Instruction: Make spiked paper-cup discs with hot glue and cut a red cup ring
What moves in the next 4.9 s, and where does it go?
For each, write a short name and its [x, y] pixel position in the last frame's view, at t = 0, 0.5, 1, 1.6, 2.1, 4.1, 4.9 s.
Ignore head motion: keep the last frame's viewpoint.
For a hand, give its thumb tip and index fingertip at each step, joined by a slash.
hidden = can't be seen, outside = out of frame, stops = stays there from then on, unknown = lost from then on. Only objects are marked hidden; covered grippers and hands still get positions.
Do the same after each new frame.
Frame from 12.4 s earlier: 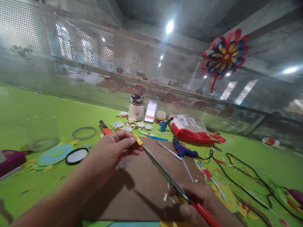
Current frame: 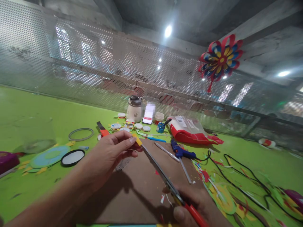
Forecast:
right hand: [170, 212]/[163, 202] [173, 206]/[163, 189] [173, 211]/[162, 194] [173, 208]/[162, 192] [173, 206]/[163, 192] [169, 207]/[161, 192] [176, 213]/[163, 198]

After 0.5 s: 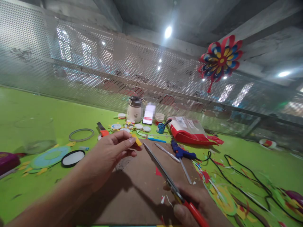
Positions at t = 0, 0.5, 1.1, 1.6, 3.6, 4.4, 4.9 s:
right hand: [174, 207]/[163, 190] [173, 212]/[163, 194] [173, 209]/[162, 193] [174, 207]/[163, 192] [169, 208]/[161, 193] [176, 214]/[164, 199] [175, 216]/[164, 199]

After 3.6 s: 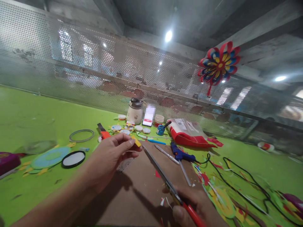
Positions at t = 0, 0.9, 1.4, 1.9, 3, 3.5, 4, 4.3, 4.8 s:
large scissors with red and yellow handles: [173, 192] [176, 197] [176, 197] hidden [176, 197] stops
small yellow paper strip: [137, 143] [138, 146] stops
left hand: [140, 139]/[137, 146] [144, 144]/[137, 149] [142, 144]/[136, 149] [143, 145]/[136, 150] [143, 144]/[136, 149] [143, 145]/[136, 150] stops
right hand: [170, 209]/[161, 194] [177, 215]/[164, 201] [175, 217]/[164, 200] unknown

